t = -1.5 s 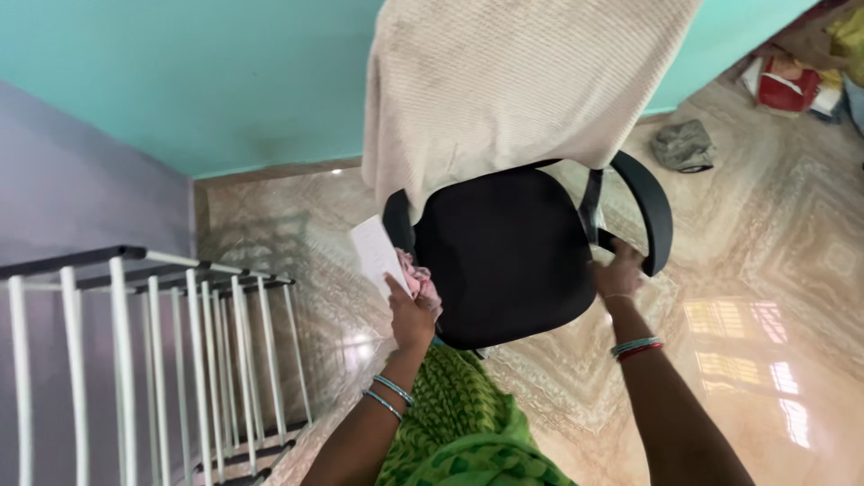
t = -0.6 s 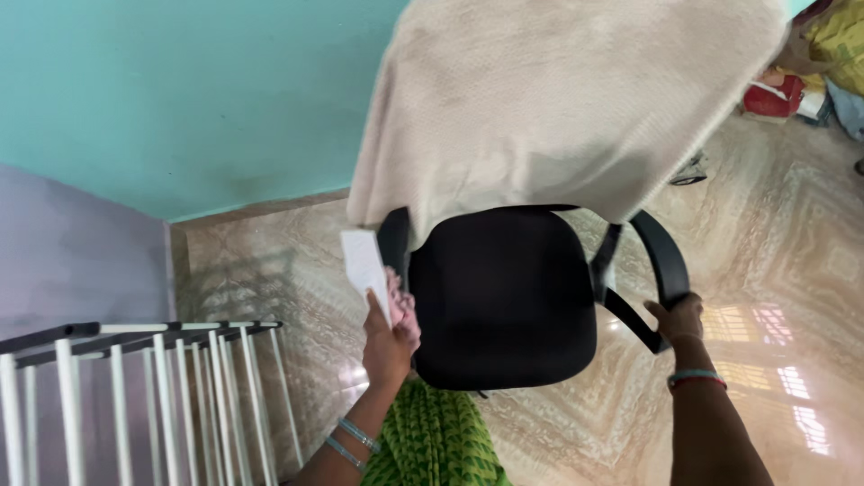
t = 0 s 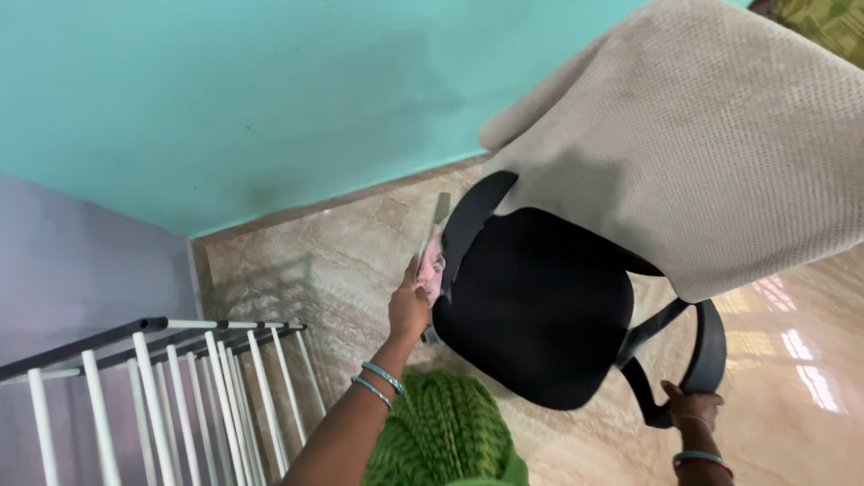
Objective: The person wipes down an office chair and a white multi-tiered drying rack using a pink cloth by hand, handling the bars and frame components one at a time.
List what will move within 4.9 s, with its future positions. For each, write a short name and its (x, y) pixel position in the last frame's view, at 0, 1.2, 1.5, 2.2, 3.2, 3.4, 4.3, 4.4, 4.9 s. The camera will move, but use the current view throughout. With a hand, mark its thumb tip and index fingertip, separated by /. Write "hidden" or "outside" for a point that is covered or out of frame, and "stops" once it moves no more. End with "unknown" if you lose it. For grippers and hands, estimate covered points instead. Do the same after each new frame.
black office chair draped with a beige towel: (587, 257) (571, 322) (571, 322) (571, 322) hidden hidden hidden hidden hidden
cream printed invitation card: (433, 236) (439, 156) (317, 235) (204, 385) outside outside stops
pink cloth: (432, 269) (438, 228) (333, 289) outside (103, 450) (99, 461) (102, 448) (99, 452) (72, 463)
left hand: (421, 287)/(414, 254) (382, 255)/(401, 261) (252, 318)/(281, 290) outside/(156, 473) outside outside outside outside outside
right hand: (656, 376)/(723, 399) (384, 268)/(371, 228) (303, 331)/(277, 300) outside (154, 475)/(108, 466) (146, 457)/(113, 468) (151, 444)/(111, 448) (145, 448)/(106, 451) (122, 459)/(81, 462)

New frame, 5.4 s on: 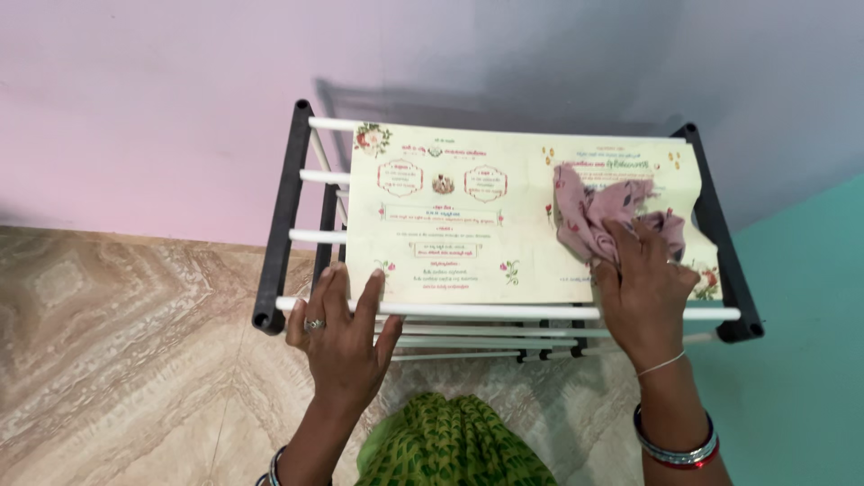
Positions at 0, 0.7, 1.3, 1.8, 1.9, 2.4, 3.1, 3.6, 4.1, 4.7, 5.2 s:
cream printed invitation card: (524, 216) (524, 216) (524, 216) (525, 201) (519, 203) (530, 205) (515, 199) (525, 205) (510, 202) (511, 173) (505, 162)
pink cloth: (607, 216) (605, 198) (609, 200) (611, 199) (606, 188) (379, 146) (633, 112) (377, 105) (365, 212) (559, 235) (705, 103)
left hand: (399, 316)/(376, 276) (397, 289)/(375, 258) (387, 295)/(368, 259) (364, 208)/(321, 178) (358, 200)/(348, 178) (346, 184)/(337, 171) (342, 186)/(339, 172) (333, 178)/(338, 168) (314, 154)/(343, 183) (338, 172)/(346, 164) (328, 169)/(339, 163)
right hand: (602, 264)/(612, 222) (601, 248)/(607, 209) (618, 241)/(637, 219) (630, 243)/(640, 203) (623, 230)/(629, 191) (360, 191)/(340, 143) (611, 135)/(613, 100) (342, 147)/(344, 98) (354, 268)/(337, 221) (598, 253)/(575, 244) (734, 133)/(729, 98)

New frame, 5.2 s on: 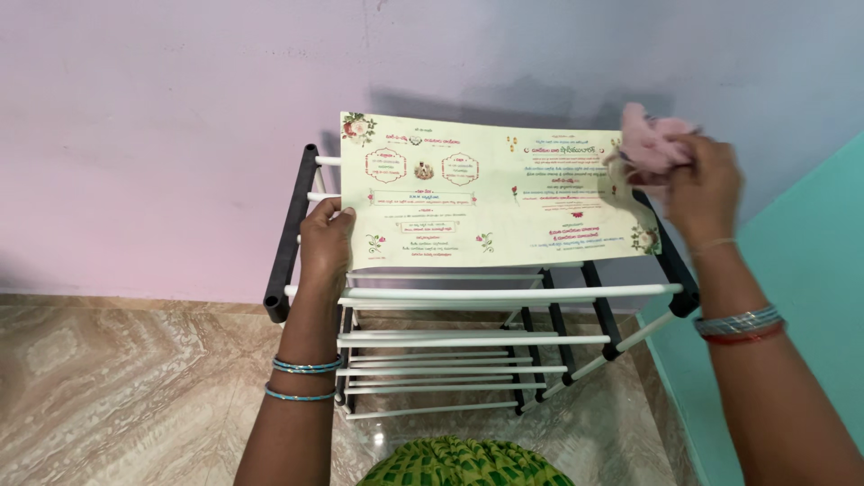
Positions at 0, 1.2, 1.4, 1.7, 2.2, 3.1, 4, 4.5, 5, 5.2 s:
cream printed invitation card: (497, 193) (491, 58) (580, 104) (539, 176) (514, 251) (365, 209) outside hidden hidden hidden
pink cloth: (652, 144) (596, 102) outside (644, 157) (611, 161) (542, 263) (547, 290) (561, 283) (620, 283) (617, 288)
left hand: (350, 209)/(359, 204) (322, 196)/(334, 177) (325, 191)/(347, 180) (355, 198)/(402, 200) (417, 236)/(428, 227) (298, 235)/(288, 220) outside (285, 392)/(267, 370) (317, 317)/(321, 325) (310, 328)/(313, 333)
right hand: (679, 166)/(669, 139) (561, 132)/(595, 154) outside (614, 147)/(614, 159) (591, 179)/(622, 156) (561, 282)/(544, 265) (565, 304)/(551, 268) (583, 297)/(570, 265) (636, 299)/(632, 269) (632, 304)/(627, 276)

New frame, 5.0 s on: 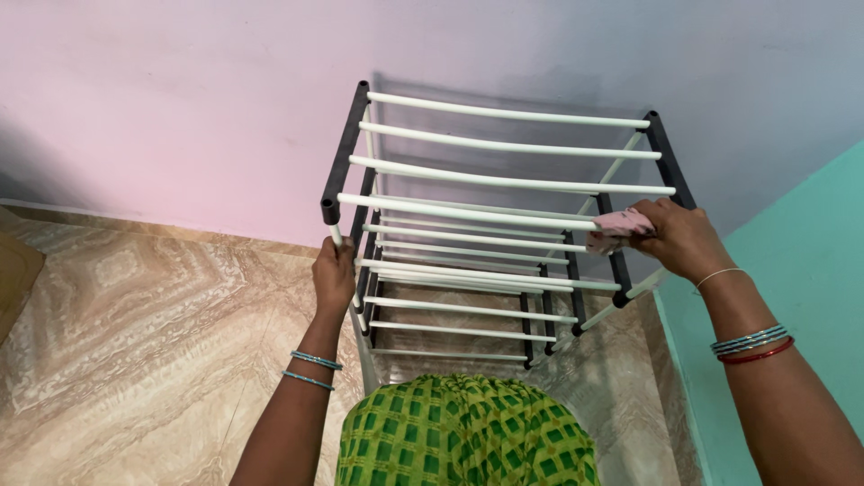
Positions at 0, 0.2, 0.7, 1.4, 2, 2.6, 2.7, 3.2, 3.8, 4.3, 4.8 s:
pink cloth: (620, 228) (616, 231) (624, 237) (358, 235) (408, 236) (647, 244) (642, 245) (617, 203) (396, 199) (371, 203) (647, 218)
white multi-tiered rack with black ends: (489, 223) (487, 224) (485, 235) (464, 239) (486, 238) (493, 236) (494, 235) (491, 235) (495, 223) (487, 223) (496, 233)
left hand: (348, 239)/(350, 247) (343, 245)/(344, 252) (341, 255)/(336, 248) (303, 236)/(305, 209) (317, 230)/(313, 204) (316, 227)/(312, 203) (317, 226)/(313, 206) (357, 197)/(368, 173) (326, 191)/(331, 140) (336, 187)/(340, 152) (350, 188)/(357, 168)
right hand: (632, 242)/(632, 216) (628, 246)/(626, 221) (631, 251)/(631, 224) (365, 257)/(363, 214) (420, 257)/(413, 221) (653, 264)/(651, 229) (655, 261)/(656, 227) (639, 225)/(631, 186) (401, 223)/(401, 189) (368, 222)/(376, 188) (657, 225)/(635, 192)

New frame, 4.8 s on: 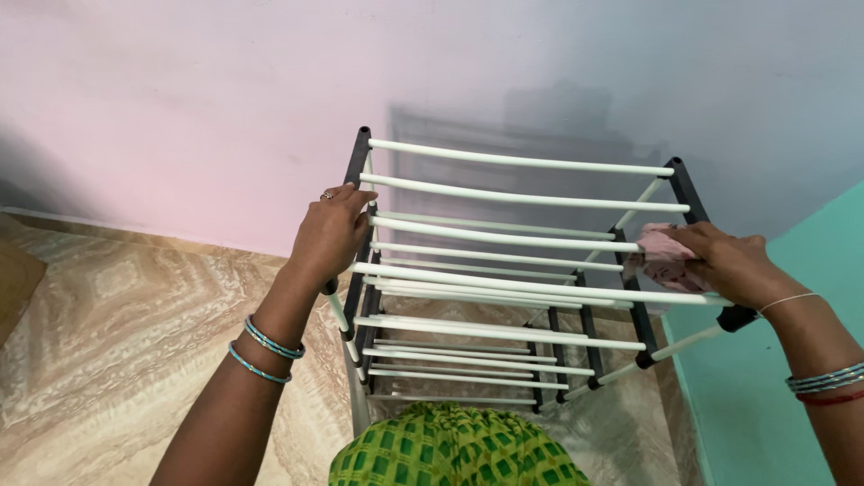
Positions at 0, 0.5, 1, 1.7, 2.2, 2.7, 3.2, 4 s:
pink cloth: (667, 255) (634, 216) (487, 211) (420, 205) (649, 220) (415, 142) (423, 168) (660, 184)
left hand: (363, 215)/(371, 195) (373, 210)/(378, 177) (353, 199)/(365, 141) (354, 194)/(363, 151) (358, 198)/(367, 176) stops
right hand: (678, 263)/(655, 228) (653, 231)/(650, 205) (508, 223)/(497, 196) (427, 231)/(443, 196) (686, 228)/(657, 197) (427, 133)/(418, 107) (432, 186)/(419, 156) (675, 192)/(661, 169)

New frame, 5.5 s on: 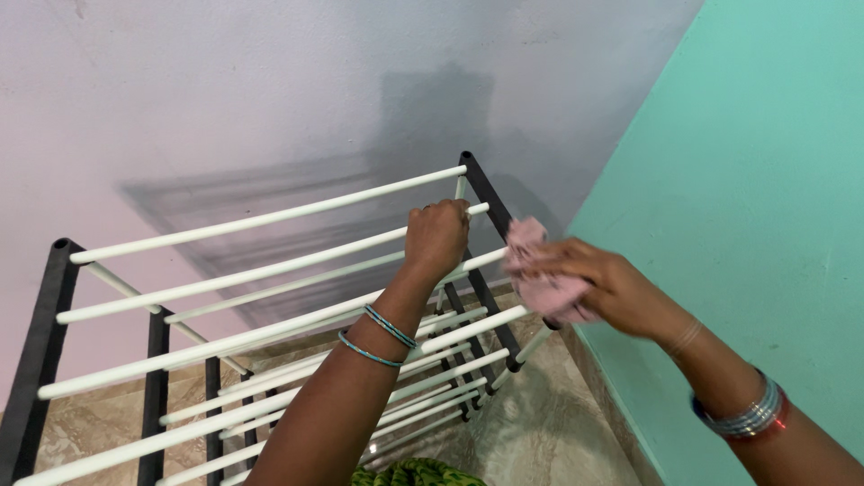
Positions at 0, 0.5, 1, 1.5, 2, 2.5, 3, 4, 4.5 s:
pink cloth: (544, 274) (485, 195) (476, 183) (546, 297) (500, 207) (482, 181) (543, 279) (579, 295) (569, 332)
left hand: (467, 218)/(467, 218) (460, 223)/(462, 221) (458, 221)/(458, 218) (457, 222)/(458, 217) (454, 224)/(455, 218) (453, 220)/(456, 218) (458, 222)/(460, 218) (516, 316)/(500, 274) (518, 322)/(510, 296)
right hand: (574, 286)/(522, 269) (491, 200)/(465, 185) (478, 208)/(449, 182) (571, 314)/(525, 295) (508, 204)/(486, 192) (492, 182)/(475, 188) (559, 287)/(538, 284) (585, 302)/(576, 285) (576, 333)/(575, 313)

